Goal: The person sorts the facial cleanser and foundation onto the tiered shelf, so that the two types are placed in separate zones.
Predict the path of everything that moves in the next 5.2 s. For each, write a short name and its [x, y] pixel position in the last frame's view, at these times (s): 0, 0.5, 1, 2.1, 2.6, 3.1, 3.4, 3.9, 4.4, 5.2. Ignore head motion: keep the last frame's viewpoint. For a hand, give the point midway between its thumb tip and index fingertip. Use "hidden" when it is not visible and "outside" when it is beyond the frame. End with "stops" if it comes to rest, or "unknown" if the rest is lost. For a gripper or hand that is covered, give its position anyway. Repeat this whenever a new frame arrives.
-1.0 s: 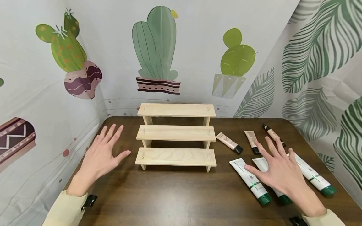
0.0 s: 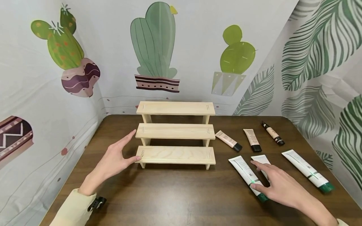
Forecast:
white cleanser tube with green cap: [248, 178] [248, 178] [247, 176] [246, 176] [245, 176] [243, 174] [242, 163] [237, 139] [220, 124] [182, 97]
right hand: [252, 174] [250, 178] [248, 176] [248, 177] [248, 177] [246, 176] [245, 167] [239, 143] [220, 131] [181, 104]

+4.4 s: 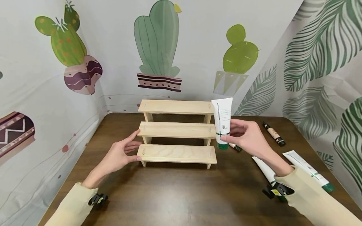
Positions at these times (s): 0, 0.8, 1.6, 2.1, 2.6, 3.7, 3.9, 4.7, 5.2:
white cleanser tube with green cap: [222, 123] [184, 95] [160, 87] [156, 87] stops
right hand: [222, 131] [183, 103] [160, 93] [156, 93] [156, 93] [157, 94] [165, 93] [232, 121] [270, 154]

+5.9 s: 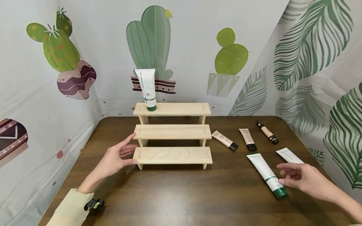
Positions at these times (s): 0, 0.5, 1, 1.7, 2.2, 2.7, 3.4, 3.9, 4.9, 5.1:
white cleanser tube with green cap: [267, 175] [267, 175] [265, 175] [263, 173] [261, 172] [261, 173] [260, 173] [260, 173] [252, 171] [249, 167]
right hand: [280, 175] [273, 176] [272, 177] [270, 174] [269, 173] [267, 175] [267, 175] [266, 180] [260, 181] [256, 176]

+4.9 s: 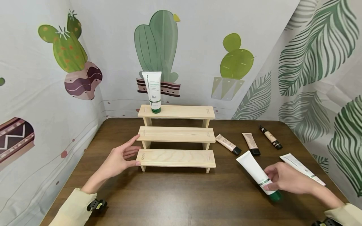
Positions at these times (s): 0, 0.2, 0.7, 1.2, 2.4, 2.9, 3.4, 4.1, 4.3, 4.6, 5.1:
white cleanser tube with green cap: [258, 175] [255, 171] [248, 159] [241, 148] [201, 106] [190, 95] [182, 92] [179, 93] stops
right hand: [264, 186] [260, 180] [251, 167] [242, 155] [200, 115] [189, 105] [181, 101] [178, 100] stops

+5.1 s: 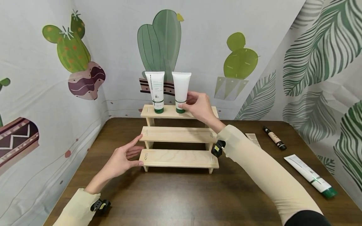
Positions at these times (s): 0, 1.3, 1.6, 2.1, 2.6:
right hand: [181, 99] [227, 124] [248, 135] [279, 151] [303, 168]

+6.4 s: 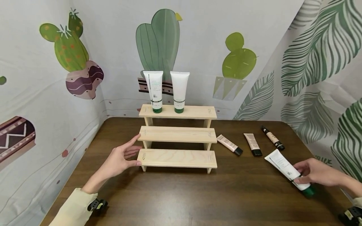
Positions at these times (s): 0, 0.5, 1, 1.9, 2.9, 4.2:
white cleanser tube with green cap: [289, 172] [282, 162] [270, 154] [249, 137] [221, 97] [203, 92]
right hand: [295, 176] [287, 165] [273, 159] [251, 143] [220, 105] [203, 99]

